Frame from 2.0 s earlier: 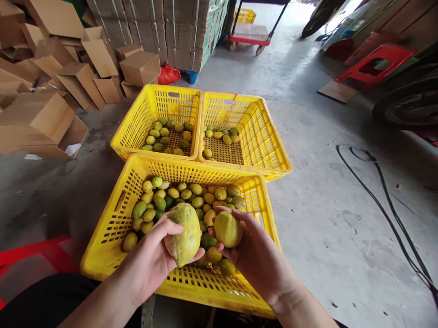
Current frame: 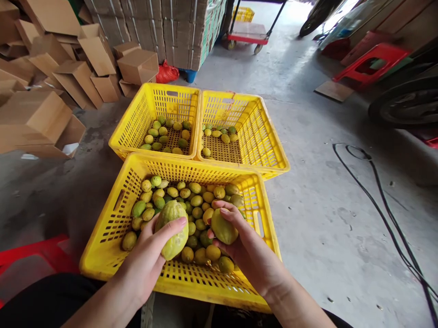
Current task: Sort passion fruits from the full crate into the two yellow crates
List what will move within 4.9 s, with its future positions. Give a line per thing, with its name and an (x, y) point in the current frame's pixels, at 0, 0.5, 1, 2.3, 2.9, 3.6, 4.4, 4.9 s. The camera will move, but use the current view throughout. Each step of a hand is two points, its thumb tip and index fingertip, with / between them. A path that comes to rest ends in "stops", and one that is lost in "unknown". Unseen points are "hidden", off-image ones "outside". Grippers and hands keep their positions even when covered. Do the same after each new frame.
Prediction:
large bumpy yellow-green fruit: (172, 230) (175, 237) (181, 242) (181, 232) (170, 231) (175, 236) (187, 240) (183, 236)
smooth oval yellow-green fruit: (224, 226) (223, 229) (222, 229) (224, 229) (223, 232) (219, 231) (216, 242) (206, 319)
left hand: (185, 219)/(174, 206) (168, 209)/(184, 227) (184, 216)/(194, 226) (173, 213)/(192, 217) (166, 209)/(180, 217) (176, 216)/(183, 218) (197, 248)/(195, 226) (162, 267)/(170, 254)
right hand: (219, 207)/(215, 205) (216, 210)/(212, 210) (217, 210)/(212, 210) (218, 210)/(214, 210) (217, 211)/(211, 214) (217, 211)/(208, 216) (207, 219)/(198, 219) outside

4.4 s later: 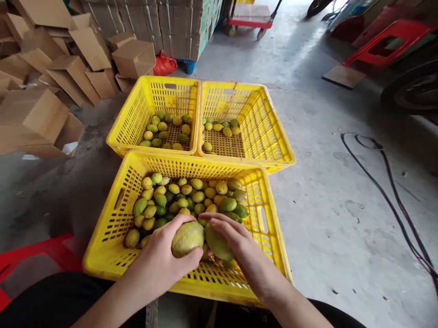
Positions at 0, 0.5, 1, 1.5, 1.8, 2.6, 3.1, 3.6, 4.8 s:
large bumpy yellow-green fruit: (188, 239) (184, 235) (181, 232) (172, 224) (181, 228) (179, 227) (178, 228) (173, 229) (170, 229)
smooth oval yellow-green fruit: (218, 241) (209, 314) (217, 215) (218, 228) (213, 229) (216, 223) (215, 227) (214, 224) (242, 143)
left hand: (199, 247)/(196, 224) (163, 265)/(172, 252) (186, 239)/(184, 219) (177, 209)/(178, 204) (178, 207)/(188, 210) (181, 210)/(183, 206) (178, 211)/(182, 210) (169, 205)/(178, 208) (173, 210)/(174, 211)
right hand: (208, 218)/(199, 217) outside (207, 212)/(215, 203) (215, 208)/(206, 213) (209, 207)/(205, 213) (217, 203)/(209, 216) (212, 211)/(209, 215) (215, 206)/(205, 207) (224, 194)/(231, 178)

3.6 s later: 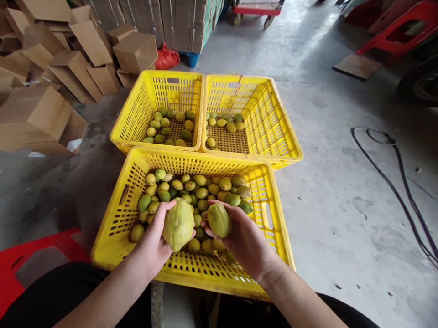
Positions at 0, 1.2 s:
smooth oval yellow-green fruit: (219, 220) (248, 138)
right hand: (220, 202)/(210, 203) (229, 190)/(236, 174)

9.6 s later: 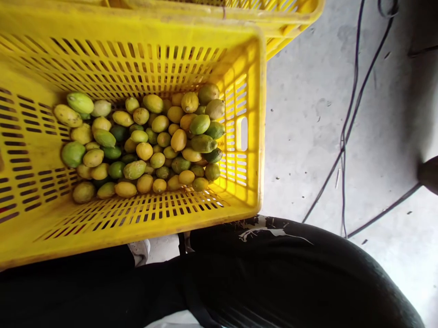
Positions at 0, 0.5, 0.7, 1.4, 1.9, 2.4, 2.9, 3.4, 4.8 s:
ridged pale yellow-green fruit: hidden hidden hidden hidden (96, 128) (98, 129) (105, 133) (100, 129) (99, 132)
small smooth green fruit: hidden hidden hidden hidden hidden (140, 130) (163, 110) (169, 113) (172, 124)

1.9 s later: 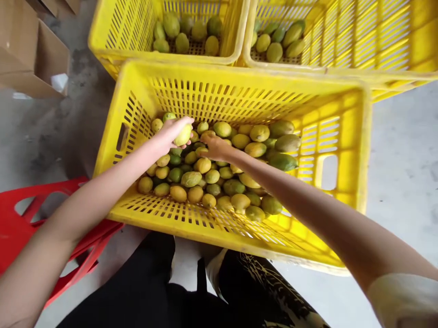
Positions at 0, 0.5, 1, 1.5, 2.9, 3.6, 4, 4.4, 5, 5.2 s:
ridged pale yellow-green fruit: (182, 134) (188, 135) (187, 140) (188, 135) (187, 137) (190, 136) (191, 138) (190, 139) stops
small smooth green fruit: hidden (212, 144) (259, 129) (259, 133) (254, 144) (247, 143) (240, 140) (241, 142) (244, 141) (253, 133)
left hand: (196, 119)/(192, 128) (197, 111)/(198, 127) (191, 121)/(195, 129) (190, 115)/(194, 125) (190, 116)/(191, 121) (194, 118)/(195, 123) (198, 116)/(199, 125) unknown
right hand: (199, 150)/(200, 144) (214, 137)/(206, 139) (267, 104)/(246, 121) (259, 116)/(256, 122) (255, 114)/(242, 136) (248, 119)/(243, 133) (239, 126)/(238, 133) (248, 120)/(238, 134) (247, 121)/(239, 134) (255, 107)/(246, 124)

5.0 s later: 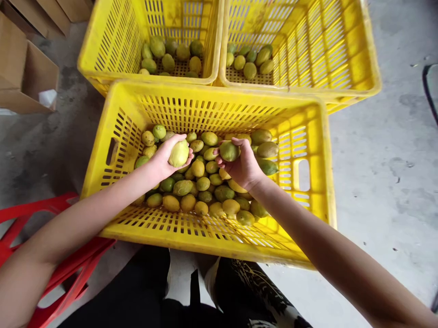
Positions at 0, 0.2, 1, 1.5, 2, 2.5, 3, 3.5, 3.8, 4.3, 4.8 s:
ridged pale yellow-green fruit: (179, 153) (176, 152) (156, 148) (179, 142) (175, 152) (182, 158) (184, 163) (187, 169) stops
small smooth green fruit: (229, 151) (235, 144) (241, 155) (230, 151) (227, 154) (225, 152) (223, 154) (221, 156) (220, 158) (217, 160) (215, 164)
left hand: (188, 135)/(186, 140) (183, 133)/(183, 137) (159, 130)/(165, 132) (179, 118)/(182, 123) (175, 133)/(189, 136) (182, 145)/(186, 141) (193, 148)/(194, 150) (187, 157)/(195, 155) (191, 152)/(192, 154) stops
right hand: (229, 134)/(223, 145) (234, 121)/(229, 136) (252, 128)/(241, 143) (228, 130)/(231, 141) (244, 119)/(221, 144) (219, 140)/(225, 143) (223, 145)/(225, 144) (229, 133)/(217, 146) (219, 138)/(219, 149) (219, 143)/(216, 152) (217, 150)/(211, 156)

